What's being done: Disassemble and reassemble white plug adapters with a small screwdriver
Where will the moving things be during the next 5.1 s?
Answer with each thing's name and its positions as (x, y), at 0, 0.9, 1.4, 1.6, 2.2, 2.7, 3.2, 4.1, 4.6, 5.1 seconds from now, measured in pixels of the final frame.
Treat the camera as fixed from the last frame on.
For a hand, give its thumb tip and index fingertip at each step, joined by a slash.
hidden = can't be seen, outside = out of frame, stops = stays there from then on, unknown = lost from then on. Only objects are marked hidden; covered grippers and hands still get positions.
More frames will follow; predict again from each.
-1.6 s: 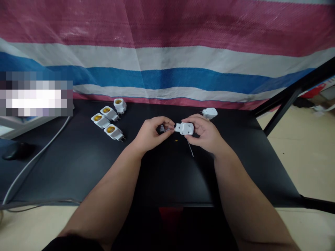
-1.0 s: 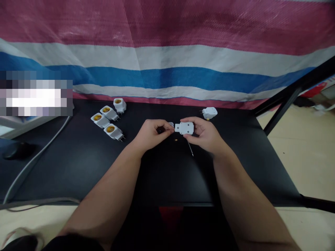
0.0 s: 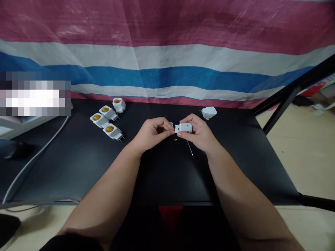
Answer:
white plug adapter (cover half with prongs): (184, 128) (190, 126) (184, 129) (182, 128) (182, 128) (180, 127) (176, 127) (175, 128) stops
white adapter housing base half: (170, 126) (168, 129) (171, 133) stops
left hand: (175, 133)/(172, 131) (168, 136)/(169, 120) (172, 133)/(173, 131) (172, 132)/(172, 131) (171, 129)/(172, 131) (168, 129)/(169, 130) (167, 128)/(167, 128) (166, 128)/(166, 130) (164, 130)/(164, 132) (166, 133)/(166, 135)
right hand: (177, 134)/(180, 125) (184, 132)/(187, 123) (178, 135)/(180, 126) (176, 134)/(179, 126) (174, 132)/(179, 124) (173, 131)/(173, 121) (176, 132)/(169, 122) (176, 134)/(170, 130) (173, 134)/(167, 132) (176, 135)/(168, 134)

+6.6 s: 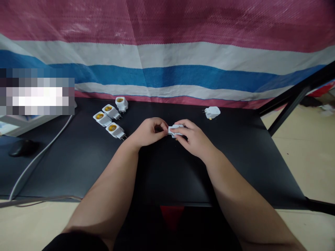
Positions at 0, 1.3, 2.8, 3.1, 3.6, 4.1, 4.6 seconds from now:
white plug adapter (cover half with prongs): (175, 130) (176, 130) (176, 131) (175, 131) (175, 128) (179, 124) (179, 124)
left hand: (167, 133)/(167, 133) (167, 133)/(168, 134) (171, 134)/(169, 128) (173, 132)/(172, 129) (173, 129)/(171, 125) (173, 132)/(171, 119) (172, 123)/(169, 122)
right hand: (176, 134)/(169, 132) (177, 135)/(169, 131) (176, 137)/(174, 136) (176, 136)/(174, 130) (177, 128)/(178, 123) (181, 123)/(185, 121) (182, 122)/(185, 121)

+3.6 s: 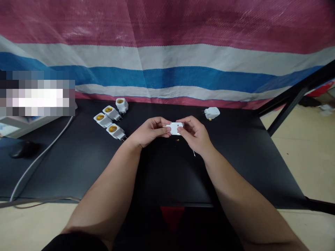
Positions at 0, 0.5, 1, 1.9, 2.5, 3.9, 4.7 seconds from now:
left hand: (173, 130)/(171, 126) (173, 132)/(171, 120) (172, 124)/(169, 123) (173, 126)/(169, 125) (175, 127)/(173, 122) (177, 130)/(173, 122) (178, 136)/(180, 123)
right hand: (177, 128)/(178, 124) (181, 124)/(184, 122) (182, 122)/(185, 122) (183, 123)/(185, 122) (184, 122)/(184, 120) (183, 129)/(181, 130) (181, 127)/(180, 129)

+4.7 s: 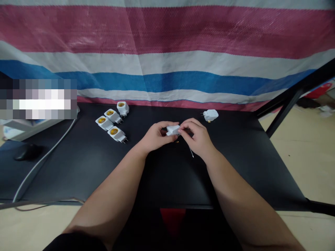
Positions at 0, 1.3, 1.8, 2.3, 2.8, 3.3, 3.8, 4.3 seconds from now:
white plug adapter (cover half with prongs): (173, 130) (170, 129) (171, 134) (170, 132) (187, 138) (216, 126) stops
left hand: (178, 138)/(179, 125) (173, 130)/(174, 121) (173, 131)/(174, 122) (172, 130)/(175, 121) (181, 141)/(179, 129) (178, 138)/(177, 129) (177, 137)/(175, 128) (173, 134)/(171, 130)

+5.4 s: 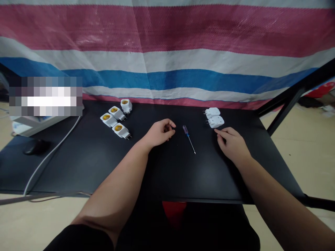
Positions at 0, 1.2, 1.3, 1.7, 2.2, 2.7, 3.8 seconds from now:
white plug adapter with yellow socket: (121, 130) (124, 129) (125, 131) (168, 131) (177, 134) (184, 141) (184, 143)
small screwdriver: (188, 138) (188, 138) (188, 135) (187, 140) (192, 129) (197, 122) (201, 123)
left hand: (174, 132)/(174, 129) (135, 128)/(129, 119) (133, 131)/(128, 123) (174, 135)/(170, 130) (183, 138)/(181, 128) (182, 149)/(183, 139) (178, 147)/(189, 139)
right hand: (219, 135)/(214, 130) (190, 142)/(185, 131) (187, 139)/(183, 129) (183, 133)/(180, 125) (189, 121)/(192, 112) (194, 121)/(201, 110) (192, 126)/(201, 112)

